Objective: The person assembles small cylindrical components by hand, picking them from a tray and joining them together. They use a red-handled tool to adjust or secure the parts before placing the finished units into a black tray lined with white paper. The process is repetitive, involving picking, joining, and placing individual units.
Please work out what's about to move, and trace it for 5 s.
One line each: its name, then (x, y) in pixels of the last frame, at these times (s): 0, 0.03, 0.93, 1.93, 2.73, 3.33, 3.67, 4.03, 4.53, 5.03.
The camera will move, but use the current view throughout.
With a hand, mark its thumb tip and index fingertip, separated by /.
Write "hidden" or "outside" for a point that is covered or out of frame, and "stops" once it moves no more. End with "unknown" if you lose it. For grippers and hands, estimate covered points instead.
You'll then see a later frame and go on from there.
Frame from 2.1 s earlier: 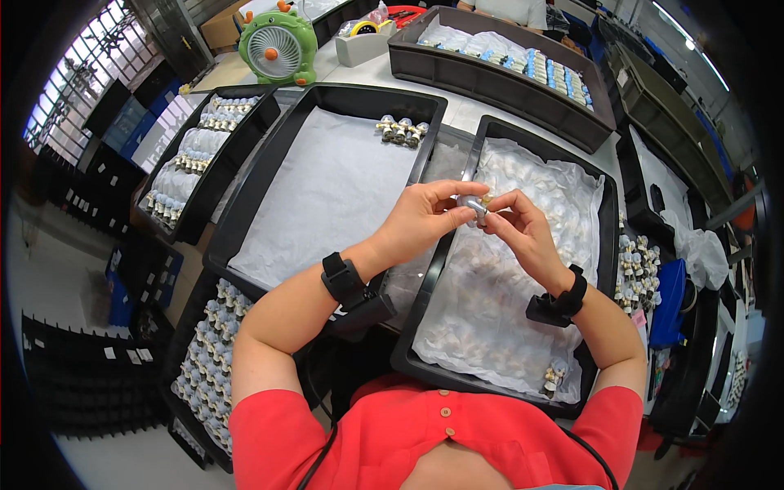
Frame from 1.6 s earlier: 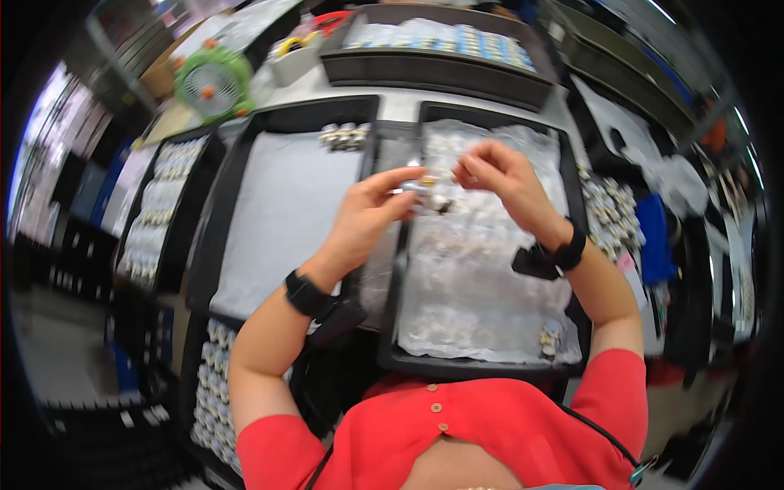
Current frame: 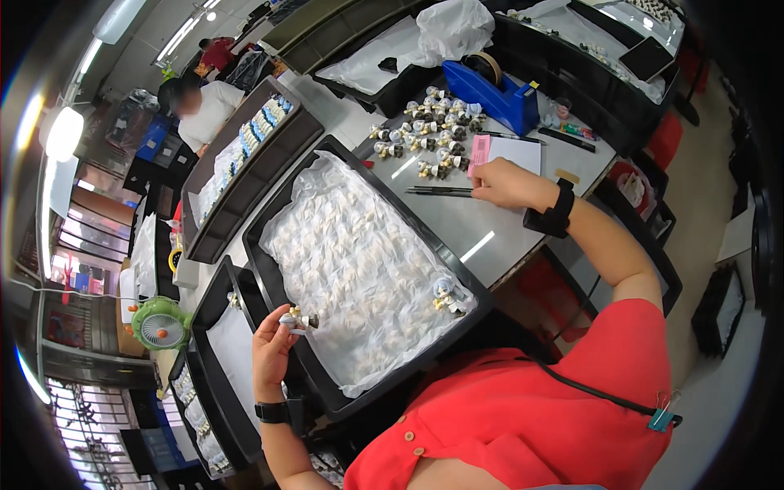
small white and blue figurine: (298, 321) (297, 321) (302, 317) (284, 308) (283, 300) (288, 300) stops
thin red stick tool: (368, 163) (368, 163) hidden hidden (274, 292) (281, 309) stops
left hand: (284, 323)/(286, 305) (285, 324)/(287, 307) (290, 321)/(292, 302) (268, 310)/(271, 293) (269, 299)/(274, 284) (275, 298)/(280, 283) (278, 298)/(282, 288) stops
right hand: (480, 195)/(486, 194) (475, 197)/(481, 196) (361, 154)/(362, 152) (252, 174)/(249, 175) (291, 282)/(281, 279) (296, 294)/(291, 291) (299, 295)/(293, 294) stops

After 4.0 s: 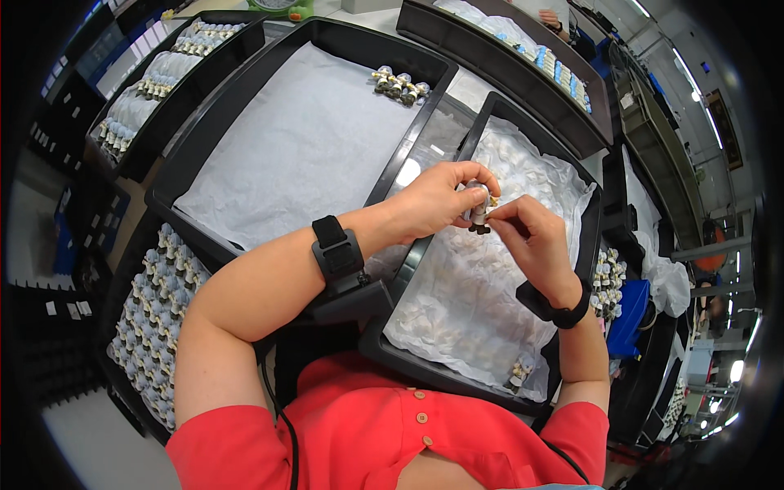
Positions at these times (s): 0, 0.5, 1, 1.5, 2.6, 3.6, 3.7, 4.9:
thin red stick tool: (491, 217) (494, 220) (492, 216) (497, 219) hidden hidden hidden (527, 201)
right hand: (498, 222)/(502, 217) (501, 226)/(505, 220) (494, 226)/(497, 221) (505, 222)/(508, 219) (497, 231)/(497, 227) (498, 229)/(498, 226) (498, 230)/(498, 227) (531, 204)/(532, 201)

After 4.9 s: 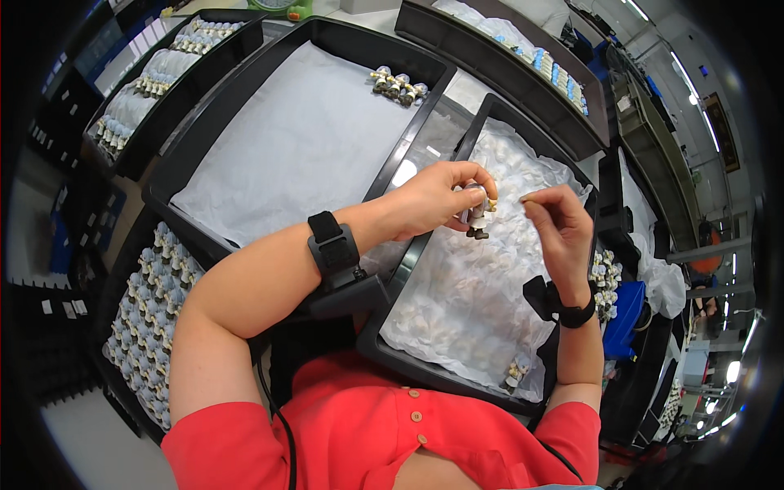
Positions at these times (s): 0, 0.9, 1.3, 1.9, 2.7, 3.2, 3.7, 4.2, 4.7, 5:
small white and blue figurine: (475, 211) (491, 190) (487, 197) (482, 203) (475, 203) (476, 206) stops
thin red stick tool: (524, 201) (517, 199) (510, 198) (505, 189) (485, 207) (479, 211) (485, 206) (490, 208) (482, 208) (602, 178)
left hand: (486, 197)/(494, 201) (494, 209)/(492, 172) (492, 223)/(497, 179) (497, 226)/(484, 180) (495, 236)/(482, 185) (495, 238)/(485, 188) stops
right hand: (528, 204)/(529, 201) (510, 199)/(501, 179) (507, 199)/(493, 183) (512, 198)/(508, 173) (497, 208)/(502, 202) (495, 211)/(499, 204) (500, 206)/(505, 202) (504, 208)/(508, 204) (506, 202)/(511, 198) (610, 183)/(608, 178)

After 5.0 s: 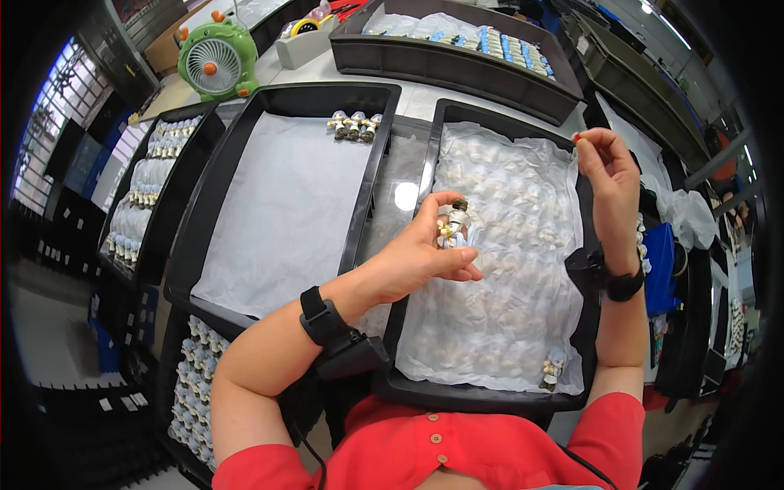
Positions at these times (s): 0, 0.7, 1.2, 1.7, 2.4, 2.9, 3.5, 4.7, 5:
thin red stick tool: (576, 138) (556, 201) stops
black tweezers: hidden (609, 309) (605, 287) (657, 272) (477, 222) stops
left hand: (478, 251)/(464, 202) (473, 259)/(470, 199) (471, 255)/(465, 197) (467, 240)/(453, 185) (468, 234)/(453, 188) stops
right hand: (582, 142)/(579, 137) (629, 173)/(627, 173) (590, 284)/(598, 278) (631, 198)/(597, 193) (484, 233)/(471, 199) stops

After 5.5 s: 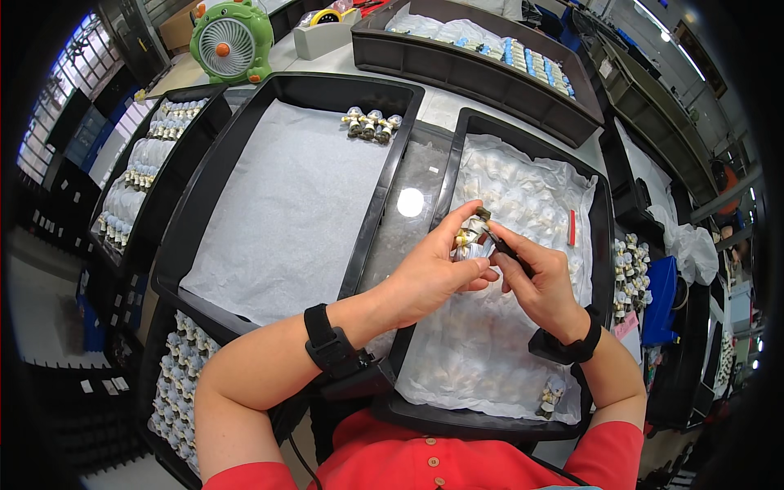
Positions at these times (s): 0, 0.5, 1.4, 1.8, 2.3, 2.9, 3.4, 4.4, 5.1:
small white and blue figurine: (473, 235) (474, 235) (474, 236) (474, 237) (475, 237) (474, 236) (474, 236) (475, 236) (486, 251)
black tweezers: (511, 254) (512, 254) (511, 257) (511, 257) (512, 257) (512, 257) (512, 256) hidden (527, 241)

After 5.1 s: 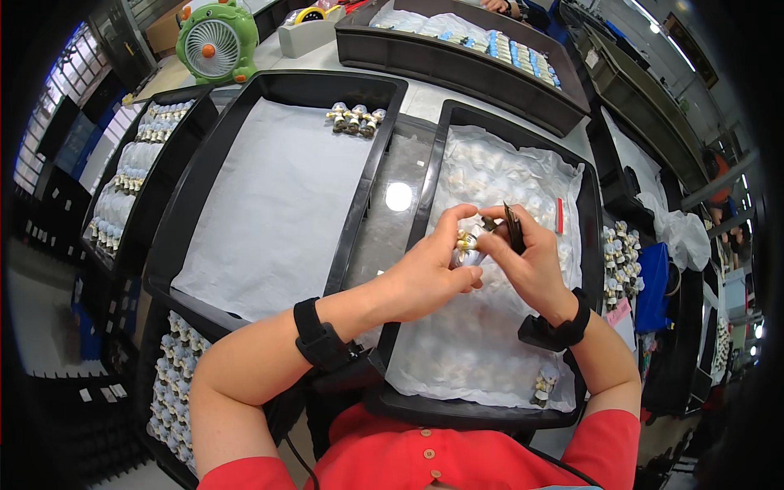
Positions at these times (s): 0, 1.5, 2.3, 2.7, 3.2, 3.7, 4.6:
small white and blue figurine: (472, 240) (478, 230) (465, 235) (461, 236) (477, 216) (471, 222) (349, 97)
black tweezers: (513, 229) (637, 251) hidden hidden hidden hidden hidden
left hand: (480, 265)/(474, 213) (485, 228)/(487, 208) (469, 204)/(480, 196) (467, 228)/(464, 183) (458, 203)/(465, 177) (456, 203)/(472, 186) (356, 106)/(350, 92)
right hand: (490, 231)/(488, 211) (637, 209)/(624, 226) (599, 275)/(602, 257) (561, 264)/(576, 189) (467, 261)/(490, 157) (460, 264)/(485, 161) (482, 238)/(516, 154)

